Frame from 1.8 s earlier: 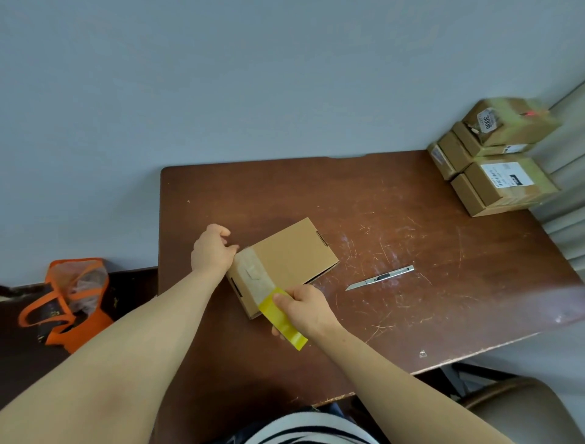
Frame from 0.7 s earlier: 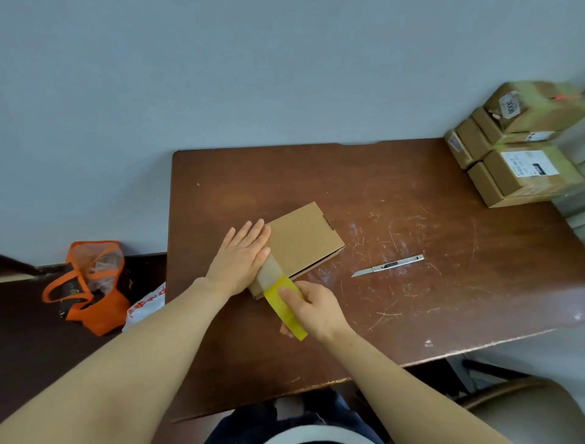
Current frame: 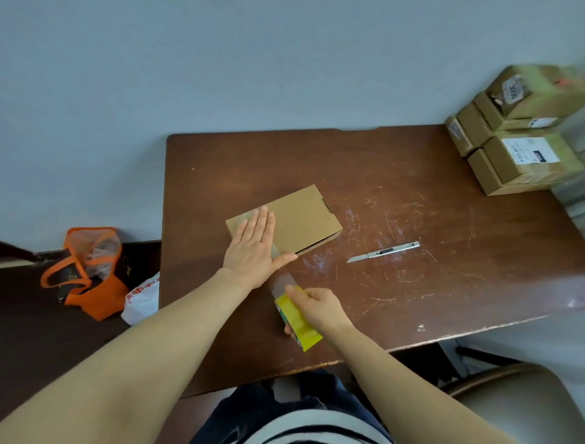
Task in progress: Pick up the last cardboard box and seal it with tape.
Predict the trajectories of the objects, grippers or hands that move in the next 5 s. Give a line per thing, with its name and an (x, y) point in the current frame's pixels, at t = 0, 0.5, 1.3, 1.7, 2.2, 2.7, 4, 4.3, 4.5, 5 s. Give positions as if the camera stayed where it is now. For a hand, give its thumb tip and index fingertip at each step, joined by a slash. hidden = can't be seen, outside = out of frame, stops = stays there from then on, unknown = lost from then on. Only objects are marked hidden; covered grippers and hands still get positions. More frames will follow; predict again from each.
yellow roll of packing tape: (298, 320) (301, 314) (295, 310) (294, 305) (294, 308) (301, 335) (235, 303) (225, 293) (230, 273) (281, 260)
silver utility knife: (384, 252) (384, 252) (348, 251) (325, 255) (359, 261) stops
left hand: (293, 251)/(268, 209) (296, 281)/(297, 293) (279, 279)/(276, 285) (277, 280)/(271, 284) (276, 281)/(267, 288) (289, 301)/(289, 300) (212, 274)/(210, 280) (196, 259)/(205, 268) (203, 242)/(211, 252) (244, 204)/(242, 214)
right hand: (286, 287)/(288, 307) (294, 281)/(304, 302) (346, 248)/(335, 247) (319, 249)/(324, 262) (299, 242)/(284, 235) (262, 271)/(241, 245) (237, 270)/(232, 234) (240, 251)/(231, 235) (246, 269)/(255, 278) (271, 248)/(278, 260)

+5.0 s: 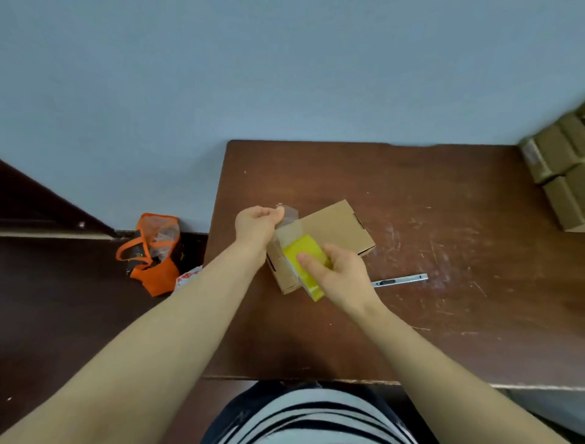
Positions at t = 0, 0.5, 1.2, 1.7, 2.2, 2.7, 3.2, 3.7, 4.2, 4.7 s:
flat brown cardboard box: (320, 242) (320, 242) (320, 242) (320, 242) (320, 242) (320, 242) (320, 242) (309, 236) (297, 215) (289, 207)
yellow roll of packing tape: (308, 265) (319, 306) (320, 308) (322, 311) (321, 307) (321, 307) (321, 309) (320, 289) (306, 273) (295, 265)
left hand: (283, 209)/(279, 218) (267, 213)/(267, 223) (266, 215)/(268, 224) (265, 226)/(264, 232) (277, 209)/(270, 213) (294, 228)/(278, 228) (307, 251)/(291, 231) (282, 296)/(290, 249) (281, 258)/(271, 219) (284, 231)/(281, 198)
right hand: (300, 252)/(305, 265) (315, 275)/(333, 303) (312, 279)/(325, 297) (310, 280)/(325, 298) (309, 278)/(324, 292) (306, 277)/(321, 292) (302, 276)/(315, 288) (308, 261)/(310, 269) (299, 249)/(305, 268) (283, 239)/(288, 253)

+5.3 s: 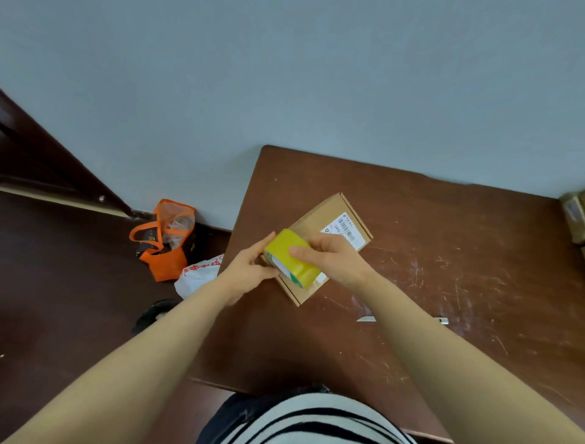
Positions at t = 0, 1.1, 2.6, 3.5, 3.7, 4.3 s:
flat brown cardboard box: (320, 245) (326, 246) (334, 236) (326, 232) (327, 230) (323, 248)
yellow roll of packing tape: (293, 259) (340, 323) (322, 278) (322, 291) (322, 291) (309, 253)
left hand: (280, 274)/(277, 232) (306, 299)/(267, 229) (311, 282)/(299, 240) (339, 251)/(318, 211) (332, 260)/(328, 224) (284, 265)/(290, 238)
right hand: (289, 247)/(292, 258) (325, 291)/(336, 314) (309, 249)/(313, 267) (311, 265)/(305, 278) (306, 258)/(303, 280) (305, 231)/(303, 243)

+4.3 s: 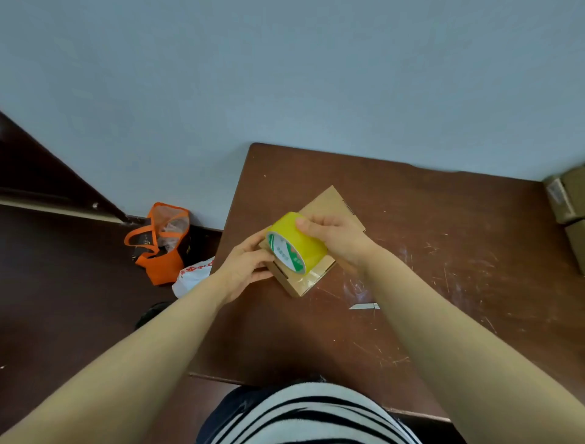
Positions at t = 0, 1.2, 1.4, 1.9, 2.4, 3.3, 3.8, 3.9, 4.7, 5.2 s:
yellow roll of packing tape: (296, 243) (310, 290) (307, 284) (319, 334) (318, 325) (313, 318) (308, 310) (307, 309) (306, 306) (305, 304)
silver utility knife: (375, 306) (375, 306) (375, 306) (375, 306) (375, 306) (424, 326) (430, 298) (421, 285) (370, 269) (387, 304)
left hand: (274, 258)/(279, 231) (266, 240)/(269, 223) (292, 229)/(292, 213) (293, 243)/(297, 218) (330, 253)/(308, 223) (308, 291)/(311, 293) (304, 280)/(300, 284) (301, 280)/(295, 284) (291, 275)/(288, 280) (292, 271)/(283, 280)
right hand: (291, 222)/(290, 234) (311, 271)/(304, 279) (301, 259)/(294, 273) (307, 291)/(313, 316) (310, 290)/(314, 310) (416, 313)/(409, 298) (412, 300)/(412, 302) (390, 279)/(386, 286) (341, 266)/(333, 270) (327, 253)/(317, 246)

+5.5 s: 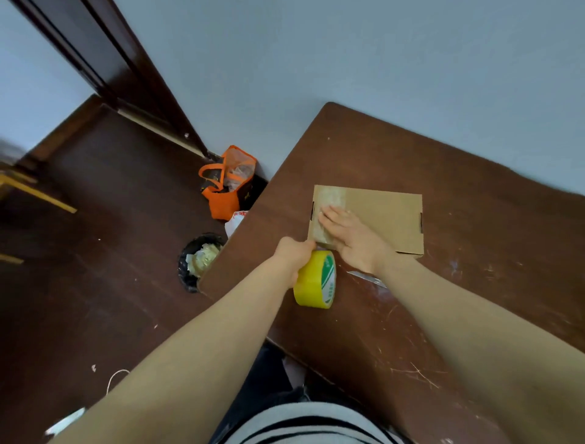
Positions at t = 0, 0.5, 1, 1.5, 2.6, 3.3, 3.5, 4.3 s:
yellow roll of packing tape: (315, 279) (298, 289) (301, 285) (297, 272) (375, 229) (391, 216) (394, 218) (393, 229)
left hand: (317, 243)/(307, 249) (304, 251)/(291, 254) (303, 249)/(290, 254) (297, 238)/(302, 245) (403, 186)/(403, 201) (417, 165)/(423, 181) (421, 167)/(427, 183) (432, 195)/(431, 204)
right hand: (334, 234)/(322, 206) (309, 247)/(316, 224) (325, 244)/(314, 212) (330, 230)/(316, 214) (420, 197)/(412, 200) (426, 198)/(440, 184) (431, 195)/(441, 184) (441, 198)/(435, 207)

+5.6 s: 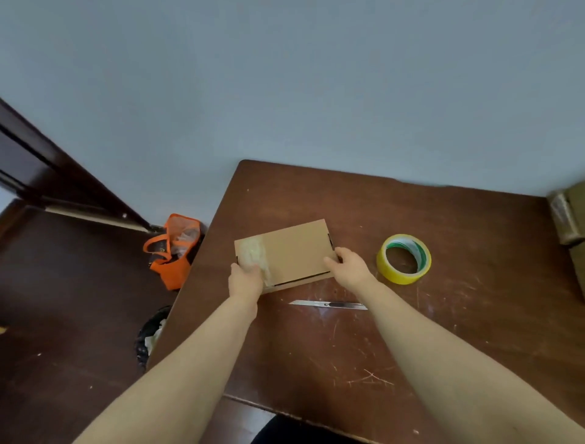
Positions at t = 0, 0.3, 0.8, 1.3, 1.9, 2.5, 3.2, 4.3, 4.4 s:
flat brown cardboard box: (286, 255) (303, 263) (408, 275) (508, 269) outside outside outside stops
silver utility knife: (330, 304) (330, 304) (330, 304) (330, 304) (330, 304) (330, 304) (330, 304) (370, 277) (395, 266)
left hand: (252, 262)/(231, 264) (272, 239)/(246, 262) (380, 231)/(354, 248) (474, 222)/(448, 241) outside outside (552, 250)/(532, 230) (289, 268)/(295, 255) (308, 267)/(312, 256)
right hand: (325, 258)/(333, 253) (337, 262)/(365, 254) (468, 295)/(473, 288) outside outside outside outside (375, 283)/(375, 298) (401, 268)/(403, 305)

